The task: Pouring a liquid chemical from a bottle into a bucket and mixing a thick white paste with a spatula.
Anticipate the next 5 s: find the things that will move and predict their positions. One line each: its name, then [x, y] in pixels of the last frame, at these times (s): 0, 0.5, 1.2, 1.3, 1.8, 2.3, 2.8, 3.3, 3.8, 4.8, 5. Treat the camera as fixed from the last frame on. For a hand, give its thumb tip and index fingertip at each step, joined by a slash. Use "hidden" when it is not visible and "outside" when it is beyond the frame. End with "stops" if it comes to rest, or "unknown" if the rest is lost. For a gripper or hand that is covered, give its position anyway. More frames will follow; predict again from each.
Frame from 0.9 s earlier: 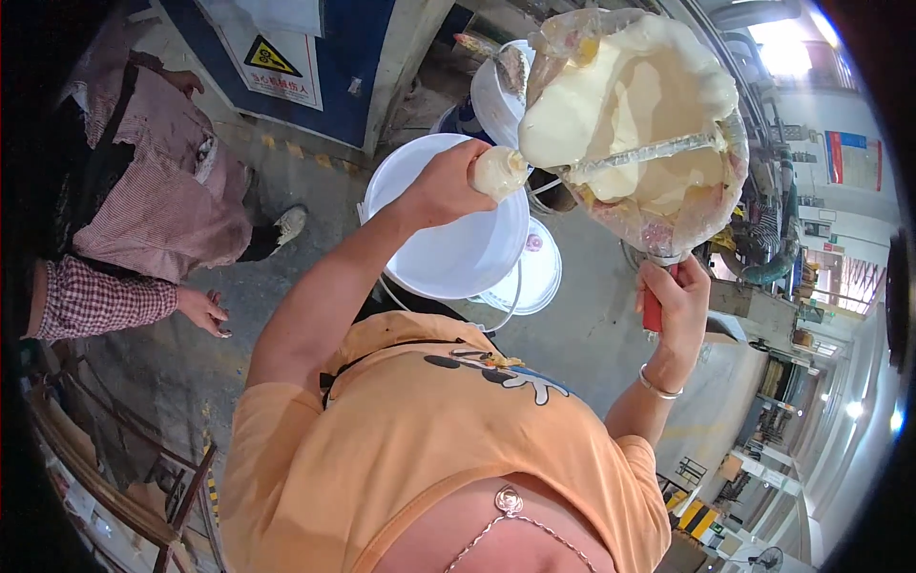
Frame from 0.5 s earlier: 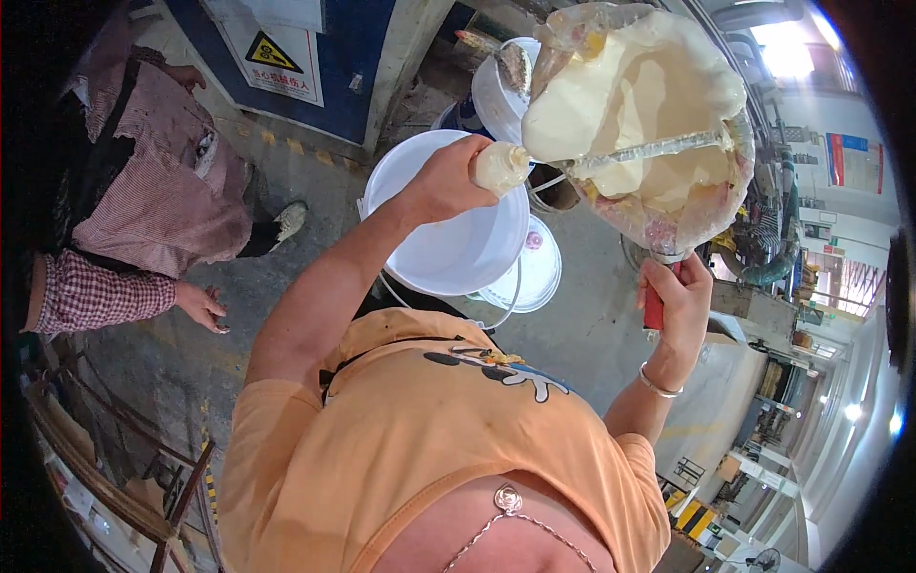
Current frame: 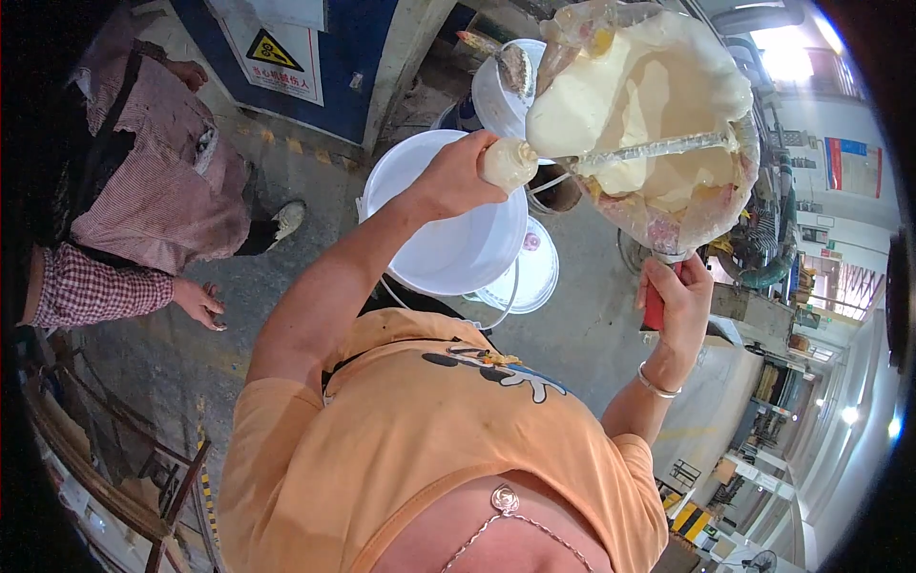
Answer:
small translucent plastic bottle: [507, 163] [502, 166] [503, 158] [504, 160] [506, 154] [506, 155] [505, 153] [504, 154] [500, 152] [486, 156] [473, 159]
large glue-crusted scoop with red handle: [648, 132] [649, 134] [648, 124] [649, 122] [651, 120] [648, 123] [656, 121] [658, 123] [659, 125] [646, 122] [629, 125]
left hand: [505, 195]/[502, 152] [500, 195]/[499, 151] [501, 193]/[500, 148] [501, 193]/[501, 148] [504, 188]/[501, 141] [503, 188]/[502, 142] [504, 189]/[501, 143] [501, 189]/[500, 142] [495, 187]/[494, 140] [483, 185]/[482, 143] [474, 188]/[473, 145]
right hand: [648, 261]/[652, 251] [649, 262]/[653, 253] [655, 252]/[656, 247] [654, 253]/[656, 245] [654, 249]/[658, 241] stops

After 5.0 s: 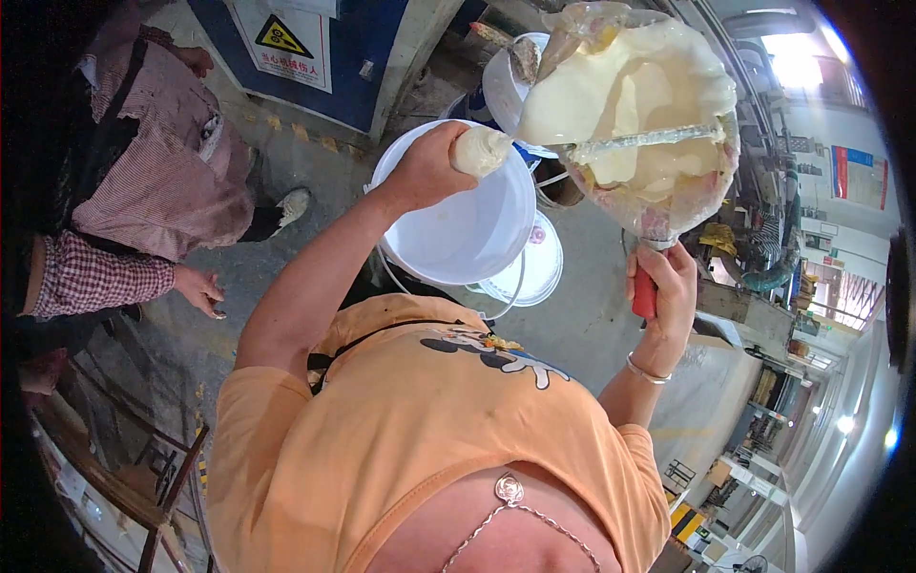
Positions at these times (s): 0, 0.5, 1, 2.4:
small translucent plastic bottle: [478, 152] [485, 153] [484, 153] [462, 141]
large glue-crusted scoop with red handle: [635, 123] [628, 133] [628, 138] [615, 141]
left hand: [479, 180]/[479, 138] [481, 187]/[481, 137] [482, 181]/[482, 138] [467, 172]/[464, 125]
right hand: [645, 250]/[641, 242] [633, 252]/[629, 246] [630, 255]/[625, 251] [616, 244]/[598, 237]

